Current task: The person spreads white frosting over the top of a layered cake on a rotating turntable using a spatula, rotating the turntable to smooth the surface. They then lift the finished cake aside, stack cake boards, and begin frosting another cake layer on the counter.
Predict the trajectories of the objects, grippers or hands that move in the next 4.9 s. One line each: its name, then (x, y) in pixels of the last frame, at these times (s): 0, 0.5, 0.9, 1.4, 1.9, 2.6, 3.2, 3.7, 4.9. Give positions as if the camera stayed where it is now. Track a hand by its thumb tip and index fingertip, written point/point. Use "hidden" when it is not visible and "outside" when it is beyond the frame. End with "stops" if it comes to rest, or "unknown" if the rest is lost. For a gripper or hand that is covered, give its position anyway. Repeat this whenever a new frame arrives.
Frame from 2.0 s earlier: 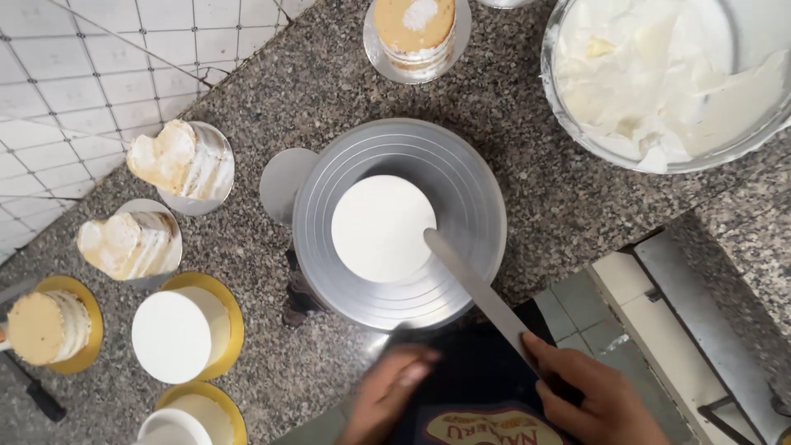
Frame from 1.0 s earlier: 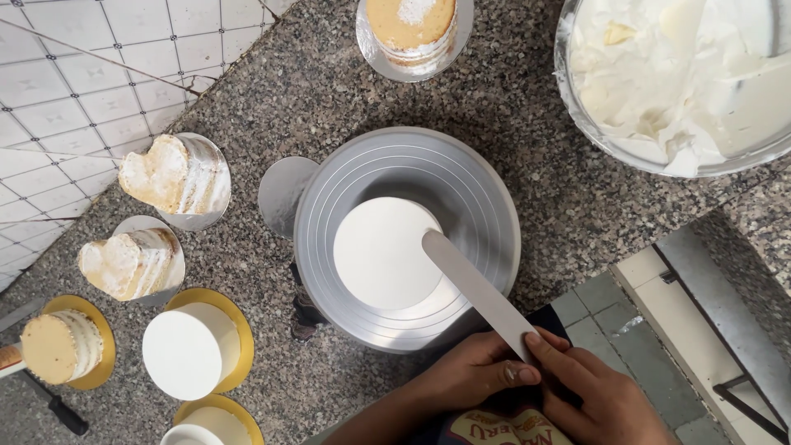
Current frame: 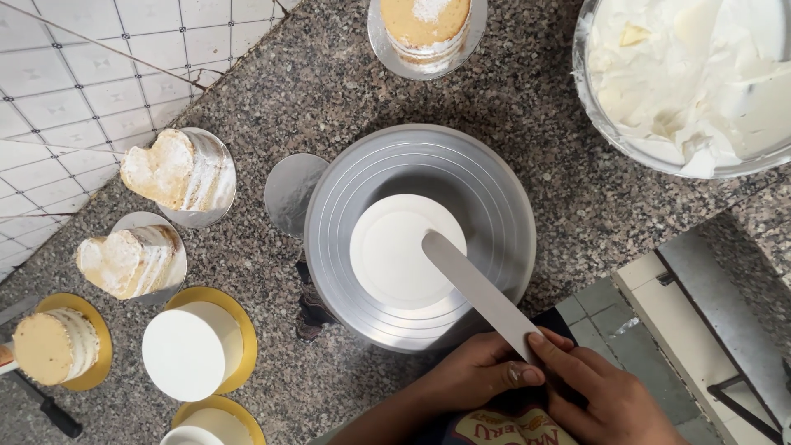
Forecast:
long metal spatula with black handle: (507, 320) (504, 321) (502, 323) (498, 323) (498, 326) (474, 369) (666, 271) (656, 270) (589, 324)
small round white frosted cake: (408, 251) (412, 252) (418, 251) (420, 252) (423, 253) (424, 251) (420, 233) (420, 233) (402, 234)
dark wiping cloth: (311, 310) (311, 310) (311, 310) (311, 310) (311, 310) (311, 310) (311, 310) (324, 306) (332, 342)
left hand: (538, 372)/(562, 347) (534, 376)/(557, 350) (531, 379)/(555, 353) (521, 382)/(548, 352) (519, 385)/(546, 355) (486, 425)/(504, 380) (357, 313)/(337, 293) (357, 297)/(327, 293) (294, 219)/(315, 214)
right hand: (546, 394)/(533, 332) (546, 397)/(533, 339) (538, 397)/(526, 334) (540, 398)/(526, 340) (540, 402)/(525, 341) (537, 423)/(507, 375) (665, 286)/(672, 244) (632, 298)/(664, 269) (583, 363)/(583, 300)

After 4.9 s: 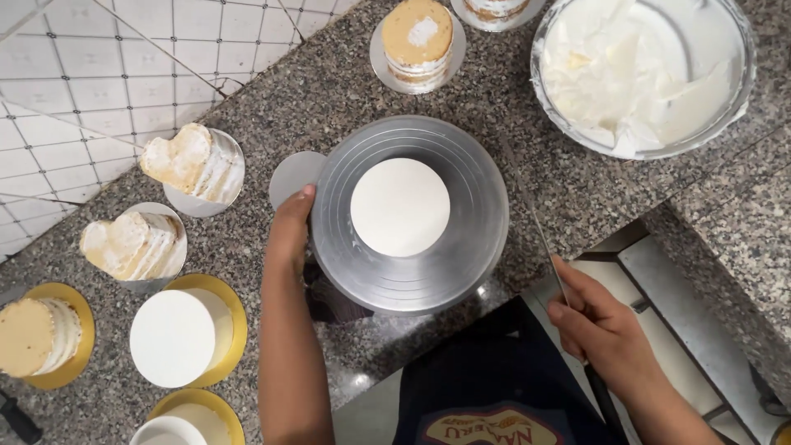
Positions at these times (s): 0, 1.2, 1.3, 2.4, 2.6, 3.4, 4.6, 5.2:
long metal spatula with black handle: (559, 282) (495, 316) (495, 315) (490, 318) (488, 318) (485, 318) (657, 195) (585, 292)
round metal cake turntable: (409, 214) (420, 224) (421, 224) (428, 222) (429, 221) (429, 219) (415, 237) (415, 237)
small round white frosted cake: (399, 208) (406, 230) (406, 231) (421, 232) (423, 233) (429, 231) (410, 230) (410, 230)
left hand: (304, 191)/(320, 195) (526, 347)/(545, 334) (525, 347)/(544, 335) (514, 346)/(534, 333) (513, 347)/(533, 334) (506, 352)/(527, 334) (357, 309)/(352, 283) (355, 307)/(325, 305)
right hand: (555, 314)/(553, 263) (526, 387)/(518, 329) (528, 385)/(519, 326) (526, 389)/(515, 334) (526, 387)/(514, 334) (523, 385)/(511, 332) (631, 231)/(661, 203) (565, 340)/(588, 299)

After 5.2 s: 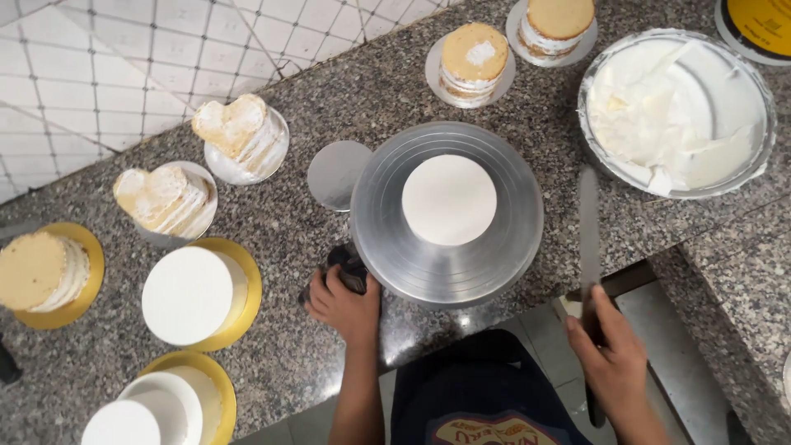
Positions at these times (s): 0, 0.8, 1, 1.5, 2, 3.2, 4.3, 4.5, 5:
long metal spatula with black handle: (591, 282) (415, 346) (498, 357) (464, 326) (355, 323) (401, 289) (560, 285) (686, 291) (608, 255)
wider white frosted cake on gold board: (200, 294) (200, 294) (200, 294) (200, 294) (200, 294) (262, 308) (308, 337) stops
dark wiping cloth: (344, 271) (338, 315) (354, 280) (404, 271) (404, 271) (404, 271) (404, 271) (404, 271) hidden
left hand: (367, 275)/(340, 268) (340, 305)/(323, 293) (366, 280)/(331, 259) (342, 359)/(330, 350) (298, 352)/(302, 339) (306, 342)/(313, 339) (460, 381)/(440, 366) (458, 378)/(444, 368) (433, 296)/(436, 282)
right hand: (567, 324)/(593, 289) (446, 376)/(438, 357) (515, 375)/(512, 378) (504, 350)/(500, 337) (385, 338)/(358, 318) (423, 316)/(409, 286) (606, 330)/(575, 300) (689, 277)/(682, 243) (621, 273)/(607, 269)

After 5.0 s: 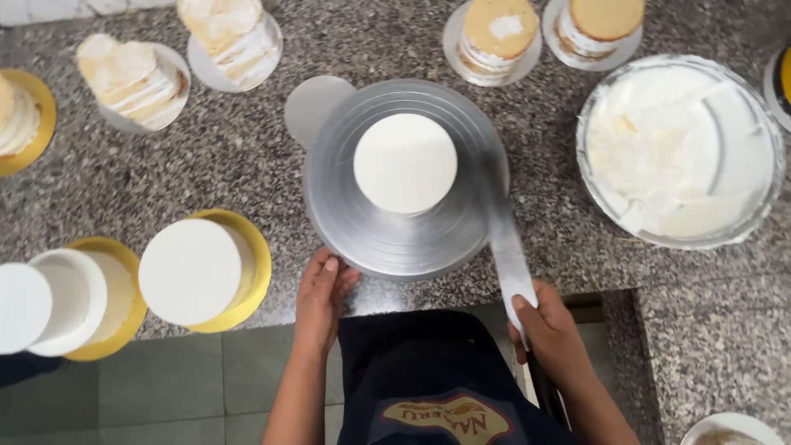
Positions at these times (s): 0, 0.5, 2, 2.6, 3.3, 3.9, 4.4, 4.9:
long metal spatula with black handle: (515, 278) (502, 269) (469, 271) (468, 258) (457, 260) (447, 265) (418, 278) (336, 292)
small round white frosted cake: (405, 164) (405, 164) (405, 164) (400, 156) (382, 164) (369, 176) (343, 192) (258, 216)
left hand: (330, 262)/(342, 250) (342, 252)/(351, 245) (342, 254)/(352, 242) (342, 252)/(352, 241) (341, 251)/(351, 242) (338, 252)/(349, 242) (351, 295)/(360, 286) (311, 330)/(318, 319)
right hand: (518, 300)/(511, 292) (506, 293)/(498, 292) (485, 288)/(474, 294) (483, 274)/(467, 273) (473, 276)/(460, 281) (464, 281)/(451, 286) (433, 294)/(422, 297) (351, 308)/(345, 306)

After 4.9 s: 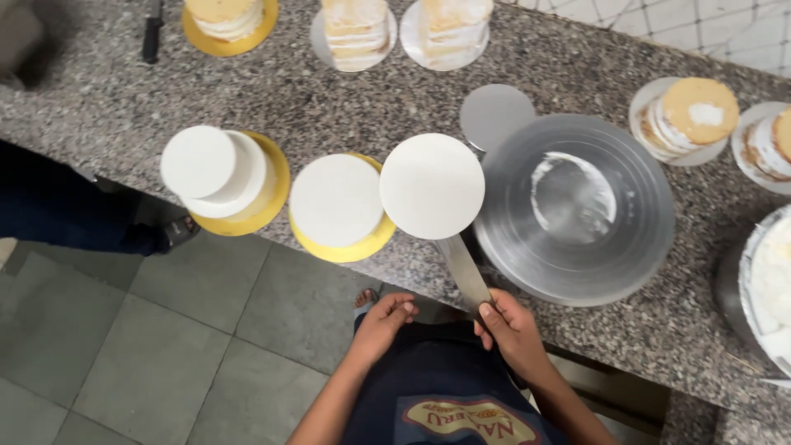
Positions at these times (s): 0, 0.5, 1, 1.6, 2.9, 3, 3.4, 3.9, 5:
long metal spatula with black handle: (471, 284) (404, 266) (394, 267) (392, 270) (396, 270) (397, 272) (410, 279) (422, 285) hidden
small round white frosted cake: (431, 187) (369, 183) (361, 194) (359, 196) (361, 193) (364, 194) (377, 205) (400, 228) (356, 288)
left hand: (408, 306)/(413, 299) (355, 305)/(360, 300) (348, 306)/(354, 301) (346, 304)/(352, 298) (346, 299)/(353, 292) (345, 297)/(352, 290) (305, 255)/(320, 257) (314, 242)/(318, 251) (305, 249)/(312, 246)
right hand: (484, 306)/(470, 301) (413, 288)/(408, 290) (405, 289)/(401, 293) (401, 290)/(399, 296) (401, 288)/(400, 291) (403, 289)/(402, 291) (415, 292)/(414, 298) (424, 297)/(428, 297) (408, 364)/(423, 334)

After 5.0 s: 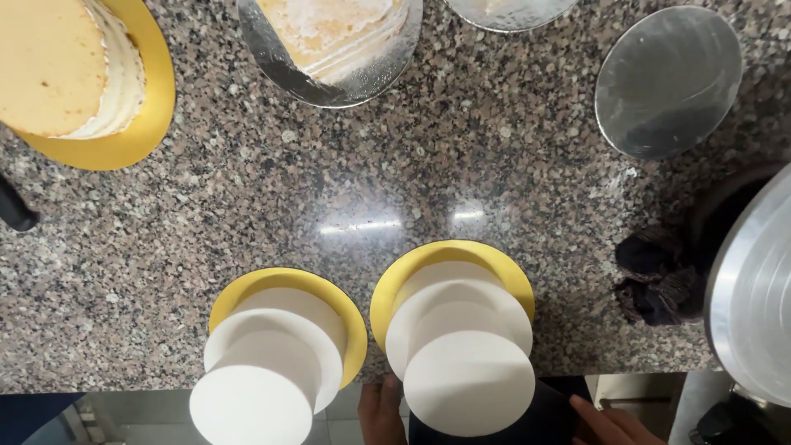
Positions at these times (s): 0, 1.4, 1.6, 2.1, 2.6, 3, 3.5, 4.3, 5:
long metal spatula with black handle: hidden (590, 441) (586, 435) (590, 442) (586, 438) (589, 438) (587, 439) (589, 436) outside
small round white frosted cake: (467, 373) (467, 324) (465, 324) (463, 327) (456, 327) stops
left hand: (391, 378)/(391, 359) (403, 397)/(412, 400) (404, 396)/(412, 398) (403, 400)/(411, 405) stops
right hand: (579, 437)/(577, 395) outside/(603, 439) outside/(601, 435) outside/(600, 442) outside/(599, 440) outside/(596, 439) outside/(597, 442) outside/(596, 434) outside

